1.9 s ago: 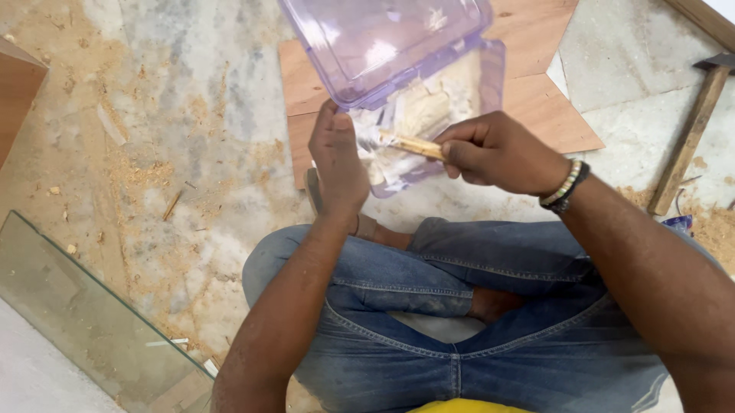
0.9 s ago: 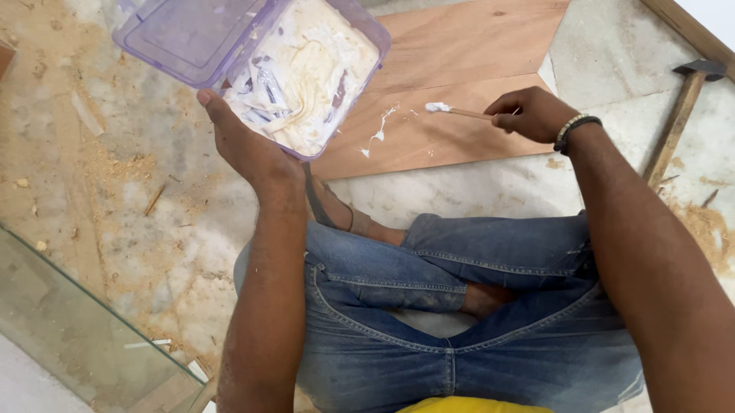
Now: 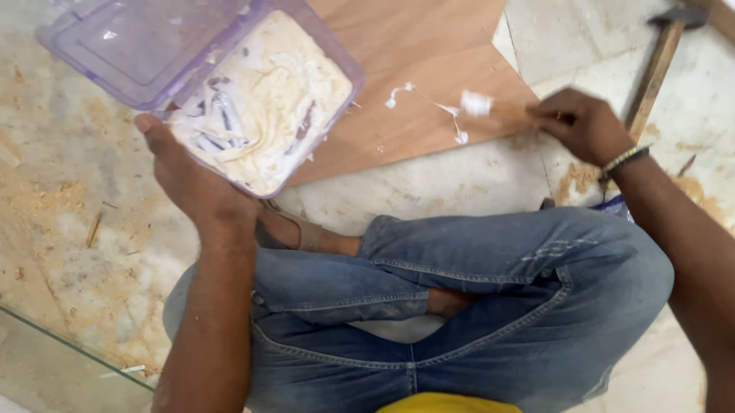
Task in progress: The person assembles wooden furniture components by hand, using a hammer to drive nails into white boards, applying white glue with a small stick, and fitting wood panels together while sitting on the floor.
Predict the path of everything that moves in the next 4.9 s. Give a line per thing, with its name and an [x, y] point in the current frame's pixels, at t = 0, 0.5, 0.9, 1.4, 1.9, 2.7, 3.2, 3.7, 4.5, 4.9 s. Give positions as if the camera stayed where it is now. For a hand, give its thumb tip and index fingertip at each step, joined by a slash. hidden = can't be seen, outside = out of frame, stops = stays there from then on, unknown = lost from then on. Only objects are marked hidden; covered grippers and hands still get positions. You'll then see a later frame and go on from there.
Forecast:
purple plastic glue box with lid: [230, 86] [251, 73] [264, 83] [351, 124] [350, 125] [129, 95] [169, 112] [247, 109] [313, 132] [348, 158]
wooden glue stick: [531, 112] [574, 120] [581, 135] [452, 149] [394, 197] [426, 155] [441, 131] [442, 109] [475, 90] [478, 85]
left hand: [139, 123]/[187, 95] [161, 111]/[196, 82] [198, 119]/[223, 100] [270, 132]/[297, 116] [293, 136]/[307, 114] [47, 152]/[101, 102] [80, 150]/[137, 102] [169, 130]/[205, 104] [203, 132]/[272, 94] [248, 110]/[334, 99]
right hand: [535, 132]/[531, 117] [569, 129]/[569, 115] [590, 135]/[583, 133] [428, 151]/[418, 130] [402, 195]/[396, 187] [428, 151]/[418, 138] [448, 137]/[443, 122] [450, 126]/[441, 104] [460, 53]/[423, 57] [453, 49]/[429, 64]

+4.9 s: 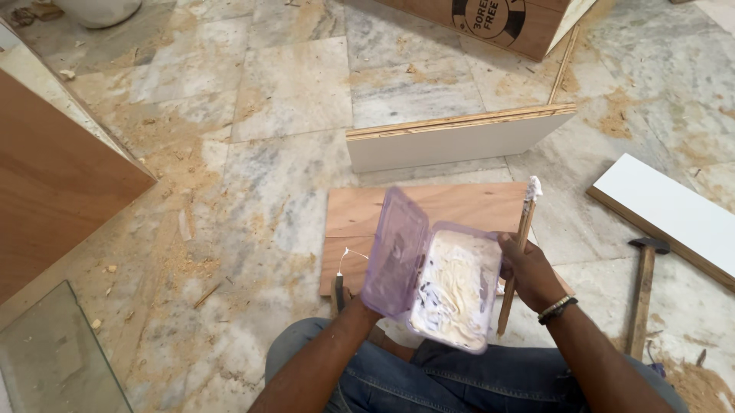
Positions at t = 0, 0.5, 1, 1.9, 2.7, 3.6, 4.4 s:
purple plastic glue box with lid: [436, 279] [450, 275] [443, 262] [446, 271] [239, 309] [240, 319] [240, 319]
wooden glue stick: [518, 255] [511, 267] [501, 264] [438, 265] [236, 306] [234, 321] [234, 321]
left hand: [397, 235]/[436, 244] [429, 258]/[441, 266] [421, 253]/[428, 251] [425, 261]/[428, 266] [208, 313]/[226, 301] [338, 206]/[320, 206] [311, 201]/[322, 221]
right hand: [503, 235]/[488, 244] [501, 240]/[487, 253] [484, 250]/[478, 248] [451, 277]/[454, 257] [523, 257]/[522, 249] [526, 223]/[543, 220] [561, 198]/[545, 208]

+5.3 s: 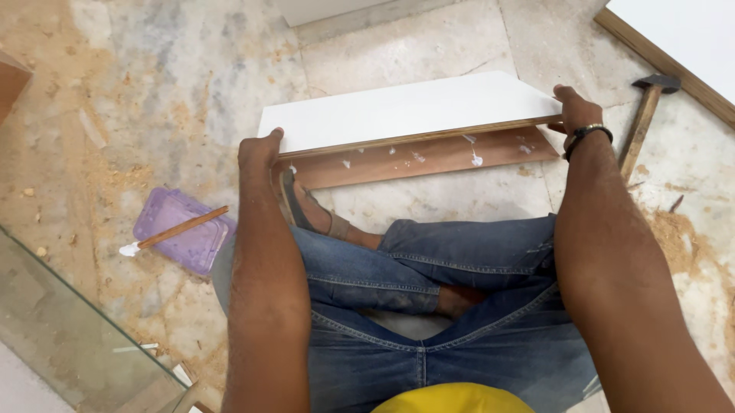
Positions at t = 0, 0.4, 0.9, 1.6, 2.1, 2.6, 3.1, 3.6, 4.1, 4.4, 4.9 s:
plywood board with white laminate face and angled end: [404, 112] [407, 104] [396, 85] [409, 100] [409, 101] [393, 98] [389, 107] [412, 95] [416, 91] [425, 93] [433, 89]
left hand: [280, 129]/[266, 148] [283, 117]/[274, 143] [291, 113]/[266, 129] [309, 168]/[282, 154] [308, 169]/[268, 148] [304, 165]/[270, 144] [299, 176]/[266, 152] [282, 157]/[268, 142] [288, 155]/[267, 134] [284, 148]/[274, 139] [291, 153]/[275, 139]
right hand: [559, 89]/[560, 99] [558, 85]/[556, 99] [546, 82]/[548, 87] [536, 96]/[550, 84] [533, 144]/[549, 102] [519, 143]/[544, 109] [520, 141]/[544, 103] [526, 132]/[549, 102] [528, 129]/[549, 108] [537, 127]/[551, 112] [538, 126]/[551, 116]

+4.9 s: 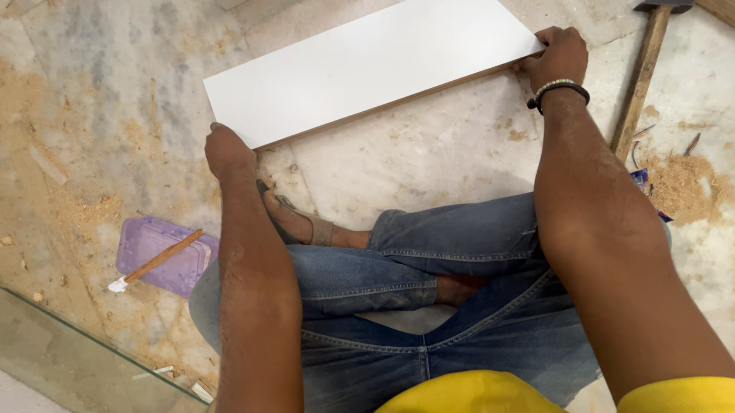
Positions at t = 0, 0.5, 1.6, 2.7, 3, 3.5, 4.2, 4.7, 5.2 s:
plywood board with white laminate face and angled end: [367, 71] [374, 66] [383, 63] [388, 67] [398, 61] [393, 64] [378, 55] [371, 53] [380, 51]
left hand: [248, 149]/[227, 137] [258, 150]/[205, 114] [251, 145]/[250, 141] [252, 142]/[239, 132] [262, 143]/[243, 128] [268, 141]/[233, 117] [274, 132]/[247, 127] [270, 143]/[244, 137] [266, 145]/[241, 139]
right hand: [521, 60]/[534, 45] [531, 51]/[546, 29] [558, 21]/[558, 31] [559, 31]/[573, 32] [568, 27]/[584, 24] [564, 26]/[575, 25] [558, 25]/[569, 19] [561, 31]/[562, 21] [562, 29]/[564, 28]

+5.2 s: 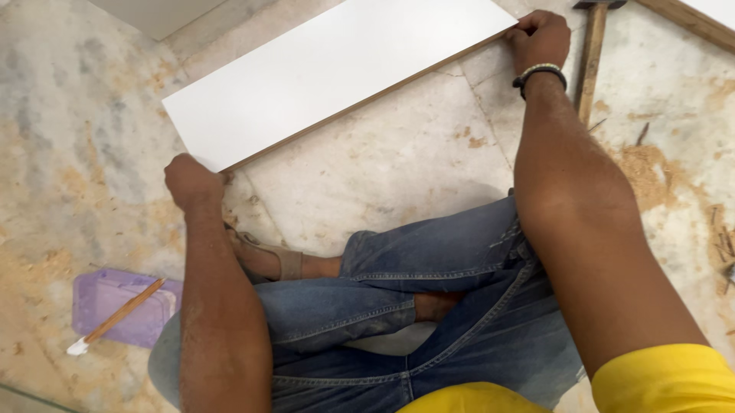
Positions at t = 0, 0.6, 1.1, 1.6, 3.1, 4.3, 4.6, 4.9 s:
plywood board with white laminate face and angled end: [336, 71] [348, 81] [332, 85] [320, 72] [311, 55] stops
small metal nail: hidden hidden hidden hidden [581, 201] [581, 201] [584, 201] [535, 185]
left hand: [231, 178]/[203, 175] [227, 165]/[198, 144] [216, 153]/[198, 147] [235, 162]/[194, 138] [375, 189]/[363, 187] [378, 181]/[365, 180] [382, 182]/[369, 182] [396, 170]/[386, 168]
right hand: [514, 33]/[516, 32] [525, 40]/[530, 41] [537, 46]/[533, 50] [609, 51]/[609, 59] [618, 155]/[619, 156] [611, 189]/[620, 189] [614, 188]/[618, 192] [590, 156]/[590, 158]

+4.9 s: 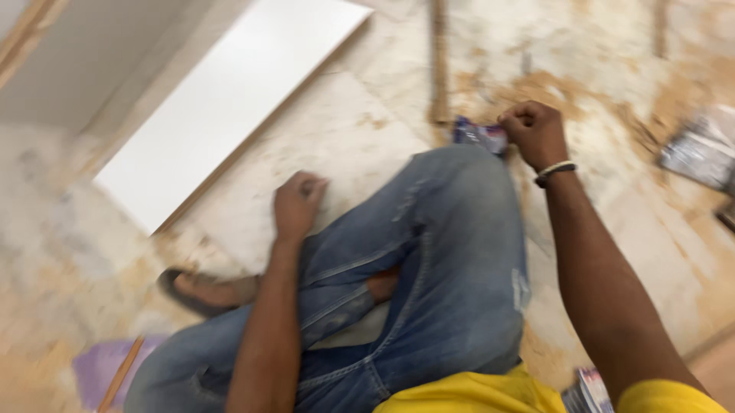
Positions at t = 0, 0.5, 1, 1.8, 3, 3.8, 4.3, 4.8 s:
hammer with wooden handle: [439, 57] [439, 57] [434, 51] [347, 6] [208, 220] [212, 205] [207, 200] [177, 187]
small metal nail: [462, 158] [336, 154] hidden hidden hidden [188, 157] [178, 156] hidden
left hand: [326, 181]/[318, 182] [344, 161]/[343, 149] [289, 158]/[296, 146] [200, 162]/[209, 152] [144, 187]/[155, 171] [166, 172]/[175, 161] [149, 173]/[161, 168] [152, 170]/[152, 159]
right hand: [504, 116]/[506, 118] [339, 148]/[346, 138] [433, 92]/[464, 64] [381, 79]/[365, 69] [279, 229]/[282, 216] [284, 214]/[280, 190] [280, 212]/[278, 190] [266, 207]/[261, 197]

